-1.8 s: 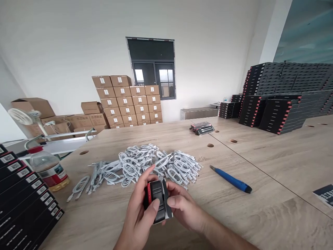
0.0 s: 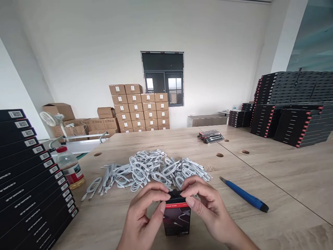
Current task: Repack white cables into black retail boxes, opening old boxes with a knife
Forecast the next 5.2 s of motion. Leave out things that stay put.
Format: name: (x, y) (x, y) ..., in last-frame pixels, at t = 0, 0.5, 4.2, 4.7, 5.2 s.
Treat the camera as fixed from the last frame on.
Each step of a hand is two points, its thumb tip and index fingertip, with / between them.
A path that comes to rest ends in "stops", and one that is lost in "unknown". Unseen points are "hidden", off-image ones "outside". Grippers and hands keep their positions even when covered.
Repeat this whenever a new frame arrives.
black retail cable box with red stripe: (176, 214) (176, 215) hidden outside outside
black retail cable box with red stripe: (212, 135) (212, 135) (215, 158) (167, 196) (144, 190)
right hand: (188, 198)/(182, 199) (188, 195)/(181, 198) (211, 132)/(207, 133) (204, 179)/(204, 171) unknown

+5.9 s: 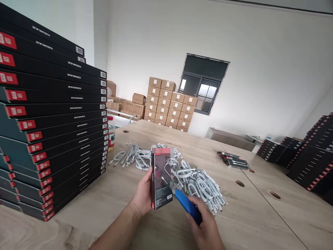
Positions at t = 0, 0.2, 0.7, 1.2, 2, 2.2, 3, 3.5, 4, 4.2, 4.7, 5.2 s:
black retail cable box with red stripe: (162, 178) (162, 178) (163, 178) (162, 177) (172, 190) (174, 202) (177, 205) (177, 199) (166, 177) (165, 172) (182, 197) (167, 176)
blue utility knife: (186, 203) (183, 206) (181, 206) (181, 206) (190, 195) (192, 197) (193, 195) (207, 189) (192, 197) (186, 202) (200, 193) (187, 208)
clear plastic wrapper: hidden hidden hidden hidden hidden hidden hidden hidden hidden hidden (164, 228) (147, 206)
left hand: (156, 166)/(168, 169) (156, 166)/(168, 167) (155, 166)/(167, 168) (155, 166)/(167, 166) (168, 170)/(179, 186) (173, 175)/(180, 197) (177, 179)/(184, 202) (174, 176)/(184, 199) (164, 167)/(169, 168) (174, 179)/(171, 172) (187, 208)/(183, 185) (175, 182)/(169, 171)
right hand: (189, 212)/(188, 198) (187, 215)/(183, 200) (183, 214)/(180, 200) (183, 214)/(180, 200) (190, 202)/(190, 192) (193, 203)/(192, 193) (193, 198)/(195, 192) (204, 194)/(205, 189) (190, 203)/(190, 197) (185, 209)/(184, 200) (198, 189)/(199, 191) (185, 207)/(183, 203)

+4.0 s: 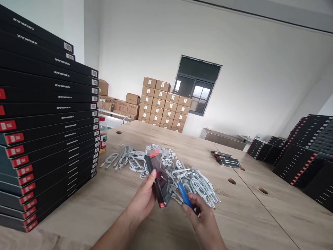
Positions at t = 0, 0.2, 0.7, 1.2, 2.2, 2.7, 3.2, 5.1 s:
black retail cable box with red stripe: (160, 178) (159, 173) (176, 198) (161, 177) (178, 191) (174, 186) (170, 181) hidden
blue utility knife: (186, 198) (180, 203) (194, 193) (182, 209) (189, 197) (231, 198) (253, 219) (253, 219)
clear plastic wrapper: hidden hidden (158, 231) (140, 210) hidden hidden (161, 182) hidden
left hand: (158, 169)/(163, 169) (168, 181)/(165, 173) (181, 209)/(177, 187) (169, 183)/(163, 172) (186, 212)/(186, 183) unknown
right hand: (184, 204)/(184, 198) (179, 210)/(178, 201) (192, 190)/(193, 191) (179, 208)/(177, 205) (189, 182)/(189, 185) (225, 195)/(226, 194) (195, 192)/(192, 210) unknown

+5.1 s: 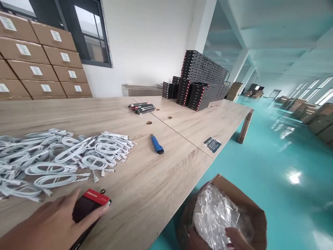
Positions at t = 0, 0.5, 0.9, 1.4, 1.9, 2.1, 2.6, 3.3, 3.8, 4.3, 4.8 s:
black inner box tray: hidden hidden hidden hidden hidden hidden hidden hidden hidden (51, 196) (70, 191)

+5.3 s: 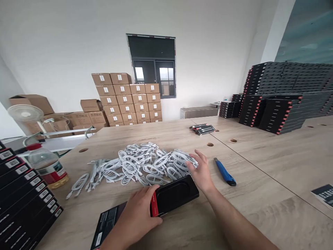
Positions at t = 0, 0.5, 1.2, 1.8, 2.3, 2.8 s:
black retail cable box with red stripe: (126, 218) (142, 203) (146, 203) (160, 203) (162, 201) (162, 205)
black inner box tray: (176, 194) (168, 196) hidden hidden hidden hidden
left hand: (153, 216)/(160, 187) (162, 207)/(166, 176) (143, 193)/(138, 172) (148, 188)/(146, 181) (150, 197)/(146, 185) (147, 198)/(154, 194)
right hand: (188, 161)/(188, 159) (169, 174)/(166, 169) (162, 205)/(156, 184) (173, 192)/(174, 171) (175, 194)/(177, 182) (173, 191)/(167, 189)

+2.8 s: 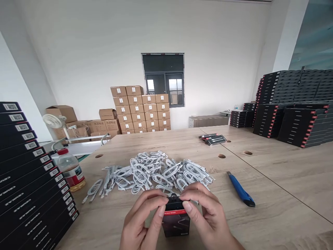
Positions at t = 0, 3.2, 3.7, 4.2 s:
black retail cable box with red stripe: (216, 140) (216, 140) (211, 139) (219, 167)
right hand: (186, 204)/(180, 200) (210, 144)/(208, 144) (211, 141)/(208, 143) (225, 141)/(224, 141)

